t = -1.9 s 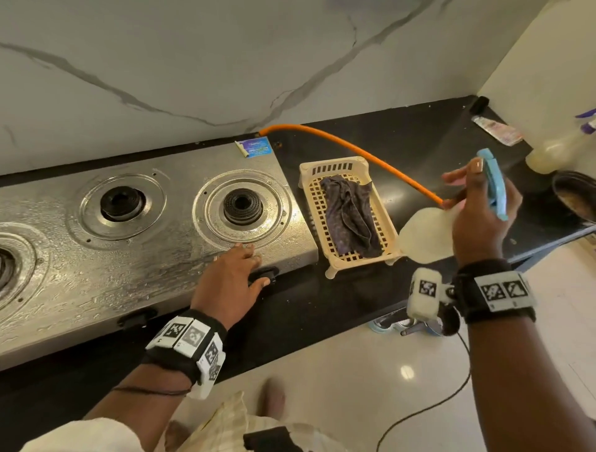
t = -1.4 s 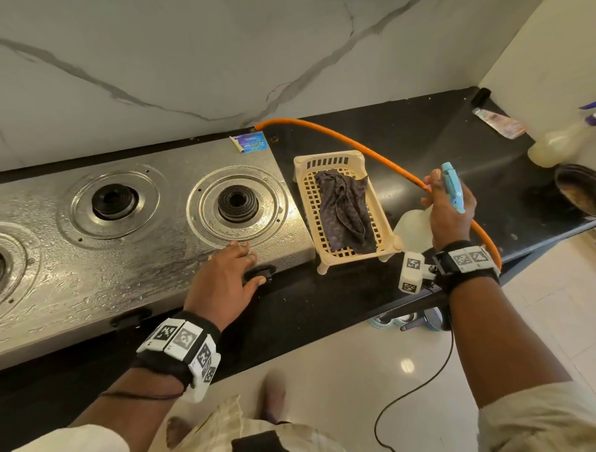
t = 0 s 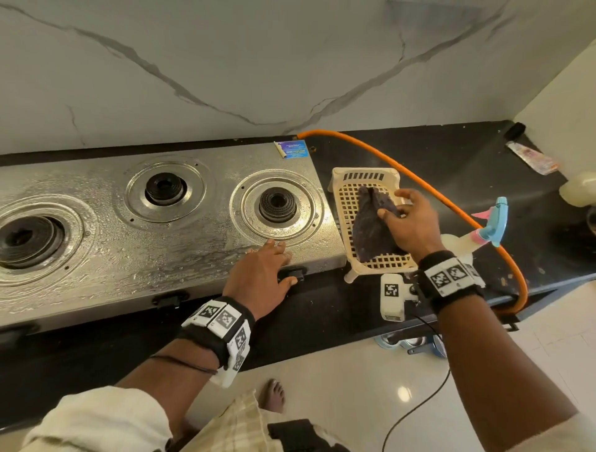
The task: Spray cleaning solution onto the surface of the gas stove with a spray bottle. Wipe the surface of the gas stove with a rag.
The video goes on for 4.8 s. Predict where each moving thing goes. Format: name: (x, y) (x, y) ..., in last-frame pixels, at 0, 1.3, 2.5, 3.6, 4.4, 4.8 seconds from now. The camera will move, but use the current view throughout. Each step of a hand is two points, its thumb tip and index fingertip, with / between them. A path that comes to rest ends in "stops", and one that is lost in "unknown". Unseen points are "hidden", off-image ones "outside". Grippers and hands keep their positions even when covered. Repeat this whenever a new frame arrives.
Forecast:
dark grey rag: (375, 225) (193, 267) (78, 328) outside outside outside
left hand: (297, 274)/(291, 249) (174, 262)/(183, 251) (16, 316)/(51, 294) outside outside outside
right hand: (381, 209)/(395, 192) (218, 262)/(226, 213) (84, 294)/(92, 302) outside outside outside

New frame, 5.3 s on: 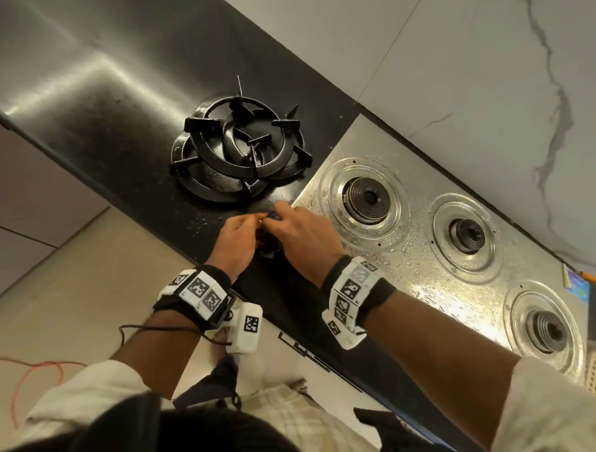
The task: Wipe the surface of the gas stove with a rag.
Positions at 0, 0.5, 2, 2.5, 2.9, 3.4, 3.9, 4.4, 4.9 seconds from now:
dark grey rag: (270, 235) (297, 243) (381, 318) (341, 284) (364, 304) (286, 251) (287, 235) (334, 297) (477, 376)
left hand: (256, 215)/(270, 215) (275, 225)/(286, 208) (314, 256)/(340, 243) (309, 252)/(341, 241) (282, 226)/(315, 223) (272, 222)/(311, 220) (269, 211)/(313, 216) (298, 228)/(322, 223) (393, 313)/(411, 293)
right hand: (273, 237)/(266, 225) (307, 251)/(305, 233) (390, 328)/(397, 313) (350, 297)/(355, 280) (363, 310)/(378, 307) (298, 247)/(287, 253) (281, 245)/(305, 234) (342, 309)/(362, 294) (508, 392)/(504, 381)

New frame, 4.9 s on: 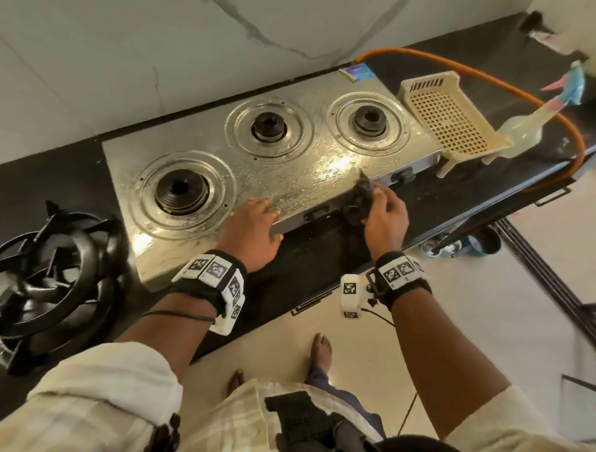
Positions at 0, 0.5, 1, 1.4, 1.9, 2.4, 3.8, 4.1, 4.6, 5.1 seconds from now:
dark grey rag: (358, 199) (363, 190) (337, 195) (364, 184) (393, 177) (394, 177) (428, 163) (347, 183) (346, 162) (168, 247)
left hand: (281, 234)/(278, 207) (295, 220)/(284, 214) (304, 215)/(290, 215) (304, 214)/(291, 213) (304, 214)/(293, 212) (305, 212)/(292, 209) (304, 213)/(291, 209) (302, 212)/(290, 208) (233, 231)/(199, 209) (169, 276)/(143, 263)
right hand: (375, 188)/(371, 184) (359, 195)/(361, 183) (339, 214)/(334, 197) (361, 196)/(363, 179) (391, 184)/(395, 168) (391, 189)/(390, 173) (428, 162)/(428, 149) (351, 188)/(345, 178) (345, 165)/(338, 145) (170, 238)/(170, 237)

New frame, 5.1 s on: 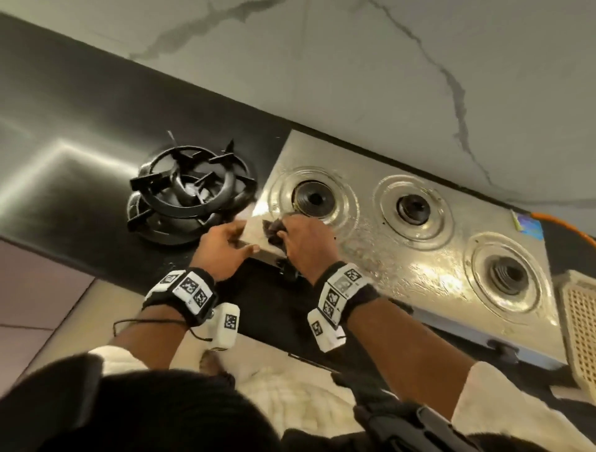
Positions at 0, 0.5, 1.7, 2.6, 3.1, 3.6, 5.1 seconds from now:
dark grey rag: (277, 233) (267, 215) (269, 177) (268, 174) (282, 147) (267, 186) (258, 223)
left hand: (258, 251)/(249, 227) (255, 252)/(251, 226) (260, 242)/(251, 219) (274, 237)/(263, 223) (282, 235)/(263, 215) (282, 234)/(263, 211) (279, 246)/(255, 211)
right hand: (284, 229)/(283, 227) (271, 215)/(273, 212) (272, 171)/(274, 184) (273, 169)/(281, 174) (286, 136)/(285, 140) (274, 178)/(258, 180) (266, 230)/(246, 213)

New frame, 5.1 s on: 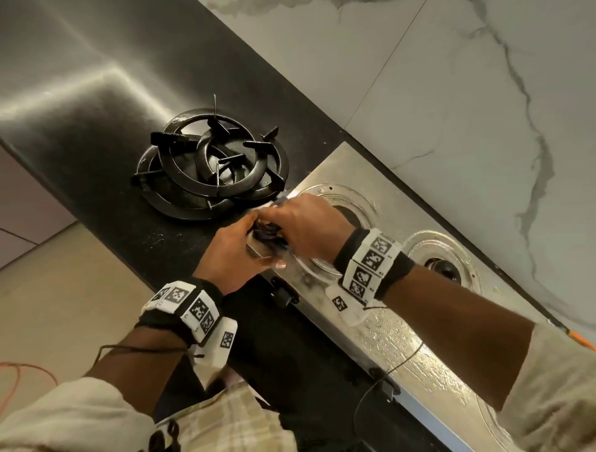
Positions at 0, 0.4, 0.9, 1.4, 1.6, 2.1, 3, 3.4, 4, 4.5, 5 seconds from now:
dark grey rag: (268, 229) (303, 277) (324, 290) (371, 268) (374, 260) (376, 250) (377, 210) (340, 188) (326, 183) (292, 202) (266, 245)
left hand: (281, 264)/(270, 215) (288, 289)/(284, 216) (300, 284)/(305, 225) (300, 288)/(309, 231) (303, 281)/(310, 230) (313, 272)/(315, 229) (315, 262)/(317, 237) (310, 267)/(315, 239) (303, 271)/(313, 232) (298, 276)/(300, 231) (284, 271)/(248, 193)
right hand: (273, 241)/(259, 214) (308, 291)/(298, 269) (331, 297)/(333, 276) (379, 268)/(378, 257) (382, 260)/(383, 250) (385, 247)/(384, 239) (383, 212)/(379, 204) (342, 188)/(341, 183) (332, 179)/(330, 176) (301, 202)/(296, 194) (273, 257)/(267, 237)

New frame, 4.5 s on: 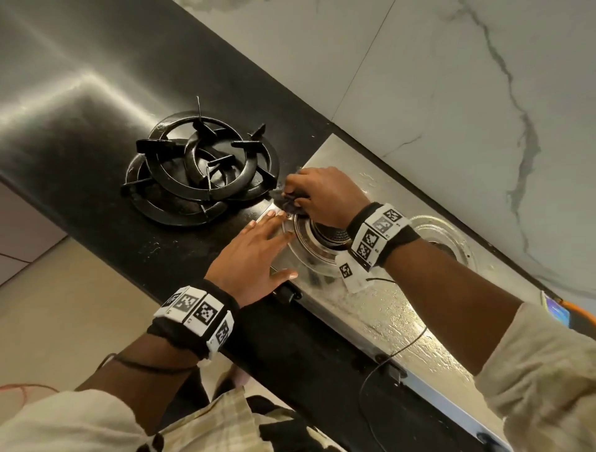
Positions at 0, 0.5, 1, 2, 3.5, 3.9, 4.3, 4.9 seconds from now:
dark grey rag: (286, 199) (264, 244) (326, 286) (333, 191) (366, 252) (367, 242) (323, 186) (371, 259)
left hand: (299, 272)/(296, 227) (284, 269)/(242, 194) (308, 267)/(304, 211) (328, 247)/(311, 204) (325, 243)/(309, 196) stops
right hand: (295, 199)/(290, 191) (272, 256)/(264, 236) (336, 295)/(332, 274) (339, 193)/(331, 187) (362, 232)/(362, 234) (364, 220)/(364, 223) (333, 195)/(320, 188) (364, 236)/(367, 238)

